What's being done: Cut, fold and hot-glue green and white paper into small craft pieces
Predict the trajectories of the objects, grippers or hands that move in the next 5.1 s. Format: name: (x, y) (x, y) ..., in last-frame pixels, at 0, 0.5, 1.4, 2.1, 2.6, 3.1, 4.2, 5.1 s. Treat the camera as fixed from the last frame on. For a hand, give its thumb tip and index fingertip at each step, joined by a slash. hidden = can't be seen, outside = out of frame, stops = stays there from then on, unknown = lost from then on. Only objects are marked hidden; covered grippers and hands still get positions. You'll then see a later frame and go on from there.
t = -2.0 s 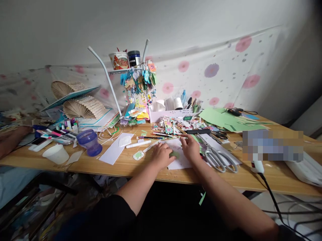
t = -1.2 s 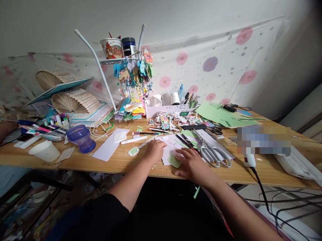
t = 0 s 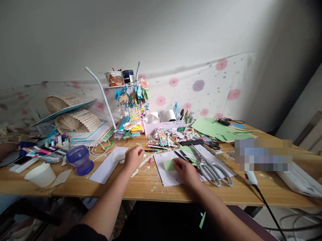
small rounded green paper cutout: (169, 165) (162, 149) (164, 153) (162, 158) (168, 168) stops
large white paper tissue: (163, 116) (163, 116) (163, 116) (167, 114) (176, 150) (184, 144) (171, 189) (169, 190)
left hand: (143, 151)/(145, 151) (164, 154)/(163, 158) (170, 165)/(170, 168) (168, 164)/(171, 160) (173, 170)/(170, 161) (153, 147)/(149, 137) (164, 192)/(161, 176) (147, 175)/(154, 174)
right hand: (175, 164)/(172, 163) (170, 141)/(168, 139) (152, 126)/(156, 123) (168, 113)/(172, 110) (182, 144)/(183, 140) (190, 138)/(192, 134) (187, 167)/(191, 176) (191, 174)/(191, 172)

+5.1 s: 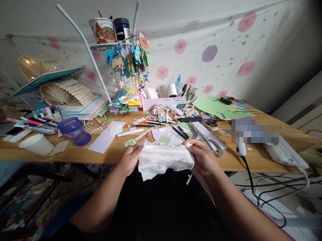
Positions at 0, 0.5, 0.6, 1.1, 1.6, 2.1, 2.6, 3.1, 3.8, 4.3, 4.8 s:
large white paper tissue: (164, 159) (164, 165) (165, 167) (165, 171) (167, 158) (163, 166) (170, 145) (160, 140) (166, 150) (158, 148) (160, 150)
left hand: (143, 146)/(150, 147) (141, 173)/(156, 150) (141, 164)/(159, 144) (171, 156)/(160, 157) (160, 150)/(161, 152) (160, 134)/(161, 133) (162, 172)/(183, 160) (168, 150)/(164, 139) (170, 161)/(167, 153) (164, 149)/(160, 140) (153, 144)/(157, 136)
right hand: (186, 146)/(187, 144) (188, 149)/(187, 155) (185, 152)/(184, 157) (179, 152)/(182, 149) (184, 151)/(181, 140) (166, 155)/(172, 161) (174, 135)/(172, 138) (169, 142)/(169, 146) (175, 126)/(179, 128) (164, 139)/(165, 131) (166, 147)/(162, 132)

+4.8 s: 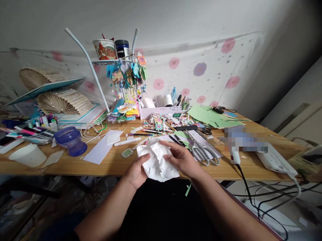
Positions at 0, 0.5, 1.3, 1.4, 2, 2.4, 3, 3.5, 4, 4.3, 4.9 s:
large white paper tissue: (158, 160) (157, 156) (137, 141) (148, 148) (139, 141) (144, 143) (142, 141) (143, 141) (143, 143) stops
large silver scissors: (201, 149) (201, 149) (217, 141) (213, 146) (180, 188) (178, 182) (180, 184) (177, 185) (175, 184) (174, 183) (172, 186)
left hand: (151, 154)/(154, 146) (158, 154)/(156, 147) (137, 138)/(132, 132) (145, 143)/(140, 137) (135, 136)/(132, 134) (141, 140)/(136, 133) (139, 138)/(134, 131) (143, 140)/(138, 131) (142, 143)/(138, 134) (144, 145)/(140, 137) (146, 145)/(143, 143)
right hand: (164, 157)/(159, 142) (170, 159)/(165, 140) (211, 145)/(214, 135) unknown

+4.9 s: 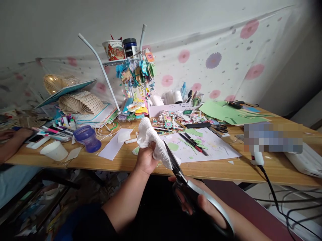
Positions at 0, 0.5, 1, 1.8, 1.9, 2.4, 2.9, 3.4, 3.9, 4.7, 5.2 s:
large white paper tissue: (152, 141) (154, 141) (156, 142) (160, 142) (157, 142) (161, 143) (158, 141) (163, 143) (167, 153) (133, 123) (121, 133)
large silver scissors: (186, 184) (188, 183) (189, 184) (188, 178) (185, 181) (190, 177) (190, 178) (191, 169) (206, 162) (198, 130) (182, 137)
small white tissue piece: hidden hidden hidden hidden hidden hidden hidden hidden hidden (181, 142) (171, 145)
left hand: (157, 142)/(154, 140) (156, 142)/(155, 138) (156, 143)/(154, 136) (163, 147)/(159, 139) (162, 147)/(158, 138) (164, 149)/(160, 140) (162, 147)/(157, 137) (169, 155)/(168, 147) (171, 155)/(169, 148) (136, 126)/(130, 122) (172, 145)/(171, 144)
right hand: (202, 196)/(170, 180) (206, 196)/(173, 178) (204, 197)/(174, 179) (205, 185)/(176, 184) (203, 185)/(172, 181) (207, 183)/(181, 184) (213, 186)/(177, 181) (207, 176)/(175, 166) (219, 165)/(189, 153) (186, 135)/(187, 127) (172, 144)/(175, 135)

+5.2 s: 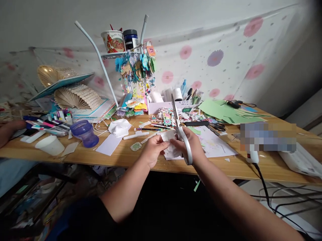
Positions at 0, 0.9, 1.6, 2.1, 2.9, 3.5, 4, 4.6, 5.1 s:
large silver scissors: (181, 134) hidden (197, 180) (194, 179) (190, 178) (200, 156) (205, 144) (212, 146) (212, 146)
small white tissue piece: (170, 142) (156, 146) (156, 154) (157, 156) (152, 162) (152, 155) (169, 154) (124, 125) (163, 133)
white tissue scrap: hidden hidden hidden hidden (167, 136) (174, 160) (176, 161) hidden hidden
left hand: (171, 141)/(170, 141) (153, 142)/(153, 133) (162, 152)/(166, 139) (161, 160)/(170, 143) (159, 160)/(168, 137) (159, 151)/(165, 140) (169, 159)/(171, 158) (127, 125)/(127, 121) (163, 135)/(162, 129)

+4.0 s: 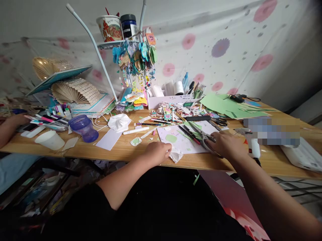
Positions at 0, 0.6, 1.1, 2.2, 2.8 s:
large silver scissors: (205, 139) (214, 141) stops
small white tissue piece: (169, 149) (123, 119) (163, 128) (168, 130) (170, 128)
left hand: (168, 153)/(170, 153) (126, 120)/(126, 116) (162, 130)/(162, 124) (168, 128)/(169, 131) (171, 132)/(168, 132)
right hand: (207, 139)/(212, 137) (169, 156)/(169, 148) (180, 136)/(177, 140) (172, 132)/(175, 135) (181, 126)/(182, 123)

